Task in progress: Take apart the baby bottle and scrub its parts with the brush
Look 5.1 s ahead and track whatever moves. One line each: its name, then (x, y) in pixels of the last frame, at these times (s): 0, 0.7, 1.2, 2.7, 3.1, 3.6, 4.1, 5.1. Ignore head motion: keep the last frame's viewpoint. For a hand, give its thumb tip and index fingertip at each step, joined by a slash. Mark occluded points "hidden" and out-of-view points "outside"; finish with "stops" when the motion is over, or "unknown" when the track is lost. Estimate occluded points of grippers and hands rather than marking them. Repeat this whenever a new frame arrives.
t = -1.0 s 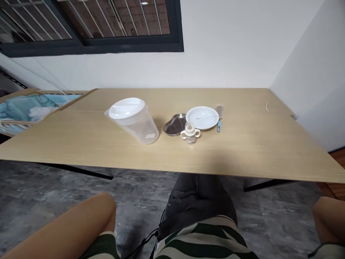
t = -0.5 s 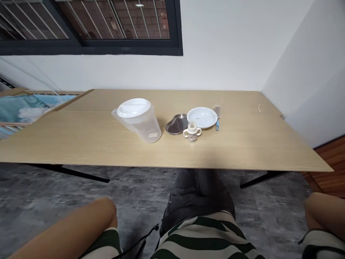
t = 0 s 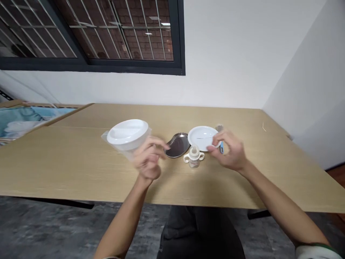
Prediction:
baby bottle body with two handles: (194, 160) (195, 165) (196, 169) (200, 169) (202, 168) (203, 168) (202, 168) (199, 167)
clear dome bottle cap: (194, 150) (197, 156) (197, 160) (202, 151) (200, 146) (211, 143) (211, 145) (197, 136)
white bottle screw ring: (194, 155) (197, 161) (197, 166) (200, 166) (202, 165) (202, 164) (202, 164) (199, 161)
left hand: (153, 153)/(166, 155) (194, 168)/(194, 144) (195, 169)/(200, 156) (201, 168)/(197, 142) (202, 168)/(199, 147) (203, 168)/(199, 148) (203, 168)/(198, 155) (197, 167)/(201, 160)
right hand: (209, 149)/(216, 149) (189, 163)/(196, 147) (190, 169)/(194, 152) (198, 159)/(198, 151) (201, 153)/(202, 138) (207, 143)/(210, 137) (207, 144)/(210, 143) (195, 162)/(195, 152)

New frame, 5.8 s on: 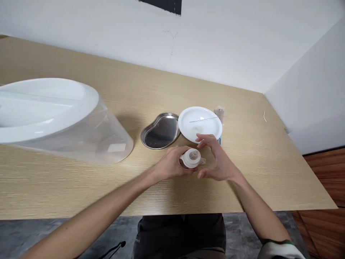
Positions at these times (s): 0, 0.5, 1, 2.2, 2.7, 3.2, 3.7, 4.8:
white bottle screw ring: (192, 158) (192, 158) (192, 157) (199, 150) (199, 152) (200, 150) (207, 143) (211, 133)
left hand: (197, 171)/(196, 158) (194, 171)/(194, 156) (196, 168)/(197, 153) (193, 157)/(196, 151) (195, 156)/(197, 158) (193, 154)/(194, 159) stops
right hand: (196, 180)/(197, 137) (190, 176)/(192, 142) (194, 166)/(191, 144) (196, 160)/(209, 147) (198, 160)/(202, 148) (204, 156)/(207, 156) (217, 139)/(210, 145) (207, 136)/(215, 129)

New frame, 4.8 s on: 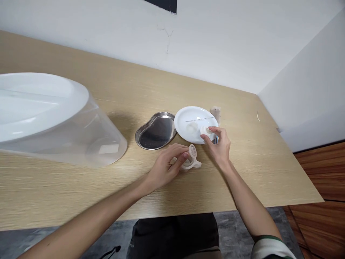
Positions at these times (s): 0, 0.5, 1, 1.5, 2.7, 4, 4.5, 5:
white bottle screw ring: (206, 132) (207, 129) (196, 136) stops
silicone nipple with weighted straw: (192, 151) (192, 152) (192, 150) (190, 149) (225, 132) (217, 130) (210, 132) (208, 133)
left hand: (188, 154)/(192, 156) (189, 155)/(193, 157) (188, 154)/(192, 154) (190, 153)/(192, 153) (196, 161)/(192, 151) (196, 166)/(190, 152) (196, 169)/(190, 153) (195, 174)/(190, 150)
right hand: (203, 135)/(211, 128) (207, 133)/(208, 127) (196, 137)/(195, 136) (198, 135)/(196, 141) (240, 128)/(221, 126) (213, 128)/(219, 125) (208, 131)/(212, 127) (211, 131)/(209, 132)

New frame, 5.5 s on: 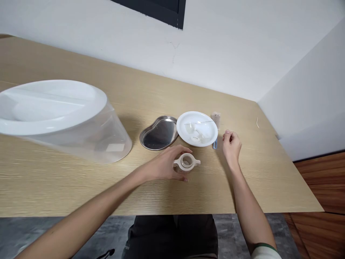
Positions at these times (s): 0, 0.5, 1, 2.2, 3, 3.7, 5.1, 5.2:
clear plastic pitcher with white lid: (70, 121) (70, 121) (70, 121) (78, 128) (178, 96) (182, 99) (193, 115) (194, 110)
left hand: (188, 181)/(191, 154) (188, 182)/(191, 147) (185, 174)/(190, 152) outside (214, 92)/(200, 87) (217, 92)/(204, 85) (226, 105)/(215, 98) (225, 101)/(214, 96)
right hand: (228, 131)/(224, 139) (220, 135)/(221, 135) (224, 135)/(225, 135) unknown

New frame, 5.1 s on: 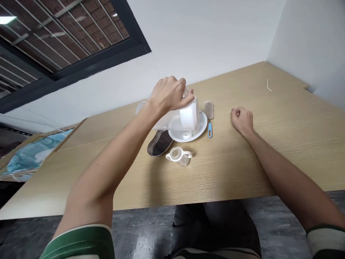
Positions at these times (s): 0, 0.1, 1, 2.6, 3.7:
clear plastic pitcher with white lid: (171, 115) (172, 111) (136, 142) (140, 144) (132, 144)
left hand: (189, 93)/(182, 91) (188, 89)/(180, 89) (133, 144)/(126, 122) (134, 129)/(123, 130) (108, 130)/(91, 123)

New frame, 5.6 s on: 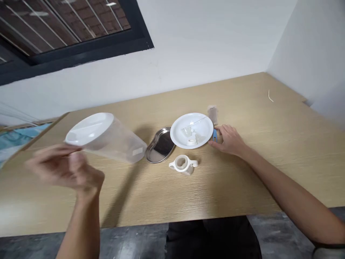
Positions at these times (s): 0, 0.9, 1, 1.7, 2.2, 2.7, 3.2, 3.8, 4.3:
clear dome bottle cap: (187, 132) (184, 129) (184, 129) (167, 131) (155, 138) (153, 140) (151, 141) (153, 135) (157, 137)
bottle brush with blue handle: (214, 122) (213, 123) (214, 122) (223, 115) (225, 116) (225, 117) (225, 114) (226, 109) (204, 128)
left hand: (73, 152)/(97, 141) (188, 130)/(186, 126) (188, 132)/(187, 127) (177, 137)/(167, 120) (164, 144)/(151, 131) (162, 143)/(150, 135) (160, 142)/(149, 134) (159, 140)/(149, 127) (165, 145)/(150, 128)
right hand: (209, 142)/(214, 132) (218, 132)/(220, 132) (220, 131)/(221, 133) (227, 126)/(226, 125) (228, 126)/(228, 125) (228, 127)/(228, 127) (229, 126)/(229, 125) (229, 124)/(233, 120) (214, 142)/(213, 137)

